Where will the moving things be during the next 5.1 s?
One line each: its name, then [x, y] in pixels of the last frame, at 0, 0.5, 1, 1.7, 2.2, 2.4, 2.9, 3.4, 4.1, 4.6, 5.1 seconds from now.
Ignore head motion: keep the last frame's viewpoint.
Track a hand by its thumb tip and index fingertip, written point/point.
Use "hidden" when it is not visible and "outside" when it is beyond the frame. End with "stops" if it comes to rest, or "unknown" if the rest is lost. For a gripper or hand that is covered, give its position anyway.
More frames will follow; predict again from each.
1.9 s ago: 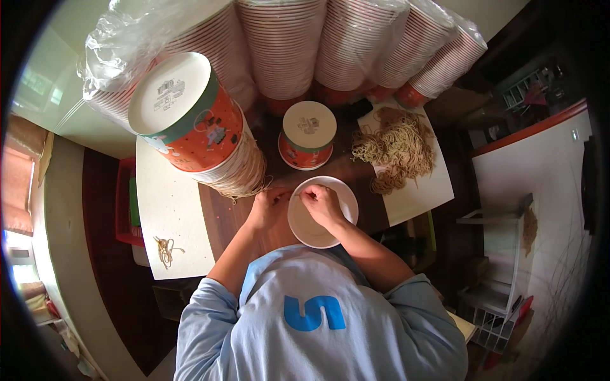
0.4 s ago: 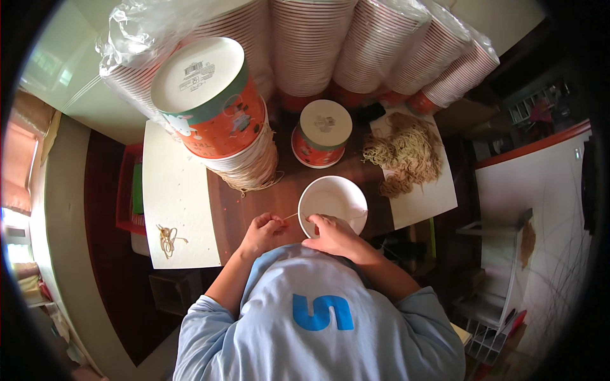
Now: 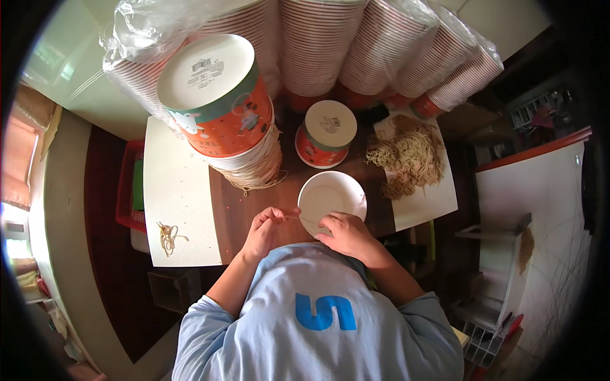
orange and teal paper bucket: [332, 204] [331, 209] [323, 207] [321, 208] [321, 209] [320, 209] [312, 192] [299, 187] stops
piece of tan twine: [309, 221] [297, 215] [295, 218] [291, 223] [290, 224] [300, 218] [289, 225] [294, 211] stops
left hand: [282, 216]/[285, 218] [298, 222]/[301, 219] [286, 223]/[289, 222] [283, 224]/[282, 225] [284, 226]/[283, 226] [283, 231]/[282, 229] [283, 232]/[281, 232] [289, 231]/[285, 231] stops
right hand: [319, 235]/[323, 225] [303, 214]/[306, 210] [303, 225]/[299, 216] [301, 234]/[299, 221] [297, 229]/[298, 225] [299, 232]/[300, 230] [299, 238]/[299, 235] [299, 231]/[295, 229] [298, 227]/[289, 227] stops

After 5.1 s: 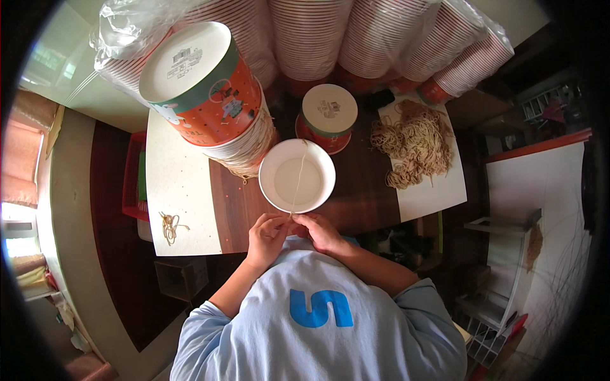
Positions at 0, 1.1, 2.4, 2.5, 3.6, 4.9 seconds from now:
orange and teal paper bucket: [296, 176] [291, 178] [291, 177] [291, 177] [301, 192] [183, 176]
piece of tan twine: [295, 197] [286, 197] [287, 197] [287, 197] [274, 217] hidden
left hand: [286, 225]/[287, 220] [279, 221]/[283, 220] [280, 221]/[286, 222] [279, 221]/[286, 222] [271, 230]/[273, 234] [192, 293]/[111, 169]
right hand: [296, 215]/[289, 219] [291, 219]/[284, 218] [297, 215]/[295, 216] [297, 216]/[296, 216] [300, 231]/[303, 228] [308, 155]/[293, 73]

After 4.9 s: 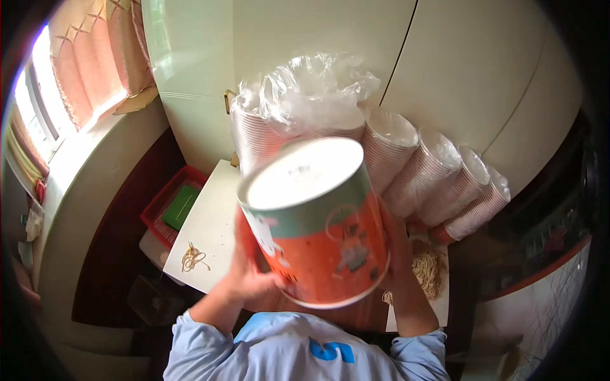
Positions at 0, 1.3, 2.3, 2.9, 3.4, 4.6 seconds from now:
orange and teal paper bucket: [313, 227] [305, 177] stops
orange and teal paper bucket: hidden [358, 235] [363, 264] [405, 270] [326, 301] [327, 298]
short stack of orange paper buckets: [343, 254] [343, 254] [332, 265] [351, 248] [359, 238] [359, 238]
left hand: [287, 288]/[248, 194] [309, 279]/[308, 273] [329, 270]/[333, 275] [322, 252]/[325, 252] [319, 277]/[327, 267] [304, 285]/[307, 276]
right hand: [368, 243]/[380, 206] [350, 255]/[357, 248] [378, 271]/[382, 270] [440, 272]/[438, 267] [351, 296]/[346, 294] [393, 268]/[396, 261]

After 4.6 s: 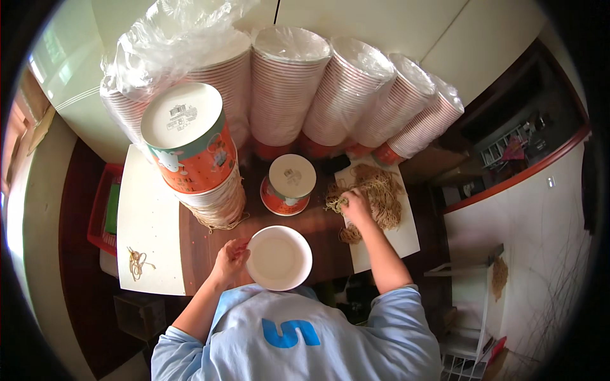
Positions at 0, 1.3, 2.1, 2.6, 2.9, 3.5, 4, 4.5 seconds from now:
piece of tan twine: hidden [362, 200] [294, 256] [281, 276] [280, 275] [277, 271] [277, 277] [286, 277]
left hand: [247, 251]/[248, 240] [260, 235]/[270, 229] [288, 275]/[294, 262] [277, 281]/[280, 281] [271, 282]/[274, 283] [269, 270]/[276, 278] [271, 282]/[273, 278] [280, 282]/[283, 277]
right hand: [343, 203]/[344, 195] [382, 184]/[379, 185] [304, 243]/[303, 248] [286, 286]/[270, 255] [279, 281]/[274, 270] [283, 270]/[281, 266] [283, 278]/[282, 274] [293, 279]/[293, 276]

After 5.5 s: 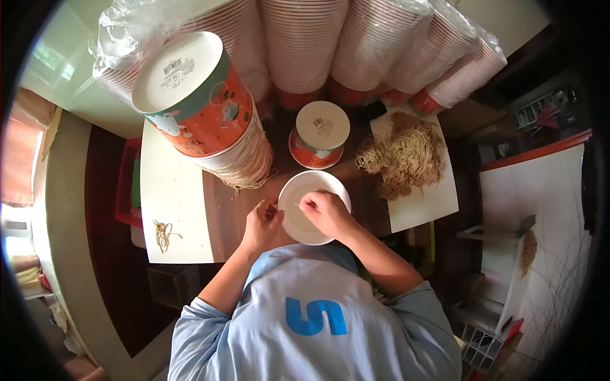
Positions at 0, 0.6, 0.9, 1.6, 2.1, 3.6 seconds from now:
orange and teal paper bucket: [315, 208] [313, 209] [313, 208] [316, 202] [313, 200] [297, 189]
piece of tan twine: [299, 205] [293, 200] [293, 199] [288, 203] [296, 235] [288, 231]
left hand: [281, 211]/[279, 201] [272, 204]/[276, 199] [272, 202]/[276, 198] [275, 209]/[279, 207] [278, 230]/[278, 233] [282, 232]/[284, 225]
right hand: [304, 206]/[306, 206] [291, 201]/[292, 200] [289, 200]/[291, 199] [297, 202]/[297, 192] [307, 252]/[304, 250] [290, 237]/[293, 237]

